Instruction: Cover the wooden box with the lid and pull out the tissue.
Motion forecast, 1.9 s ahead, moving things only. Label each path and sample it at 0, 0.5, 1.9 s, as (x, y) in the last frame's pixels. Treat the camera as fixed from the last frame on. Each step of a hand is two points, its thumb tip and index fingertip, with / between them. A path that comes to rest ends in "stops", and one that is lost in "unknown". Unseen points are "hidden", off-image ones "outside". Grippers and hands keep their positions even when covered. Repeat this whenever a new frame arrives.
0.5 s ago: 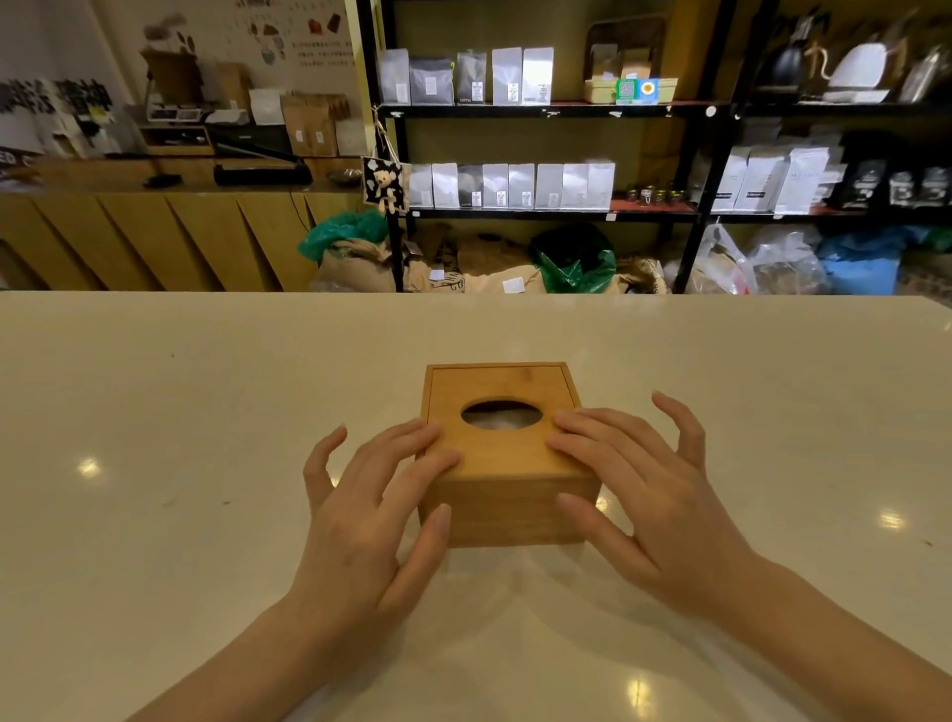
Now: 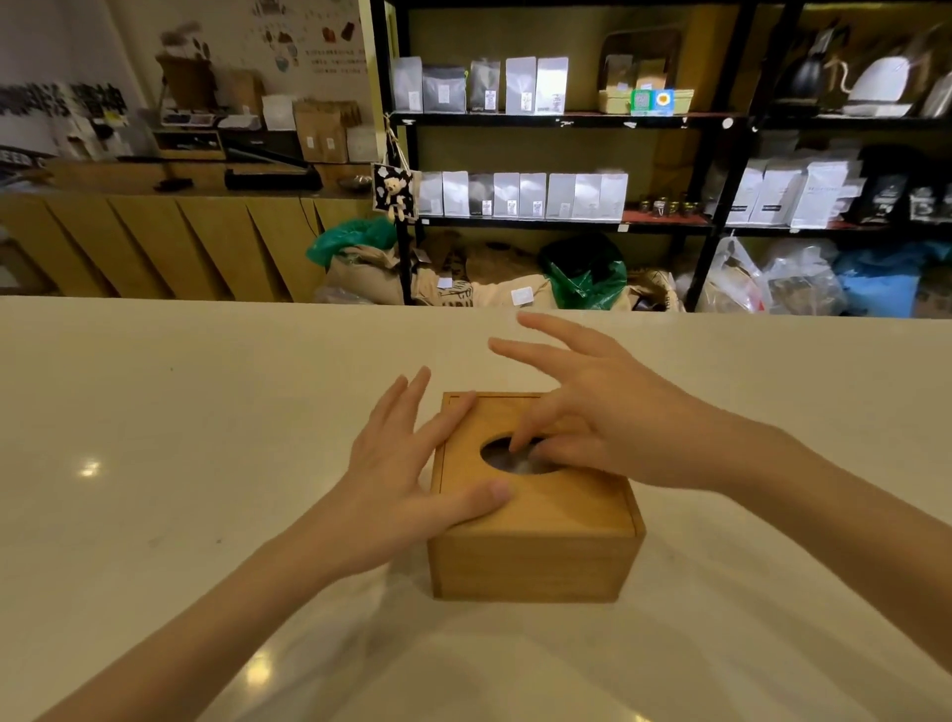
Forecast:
white tissue: (521, 463) (518, 464) (515, 397)
left hand: (507, 494)/(486, 381) (515, 492)/(489, 386) (519, 343)/(533, 351)
right hand: (507, 457)/(490, 456) (492, 472)/(495, 486) (504, 425)/(563, 422)

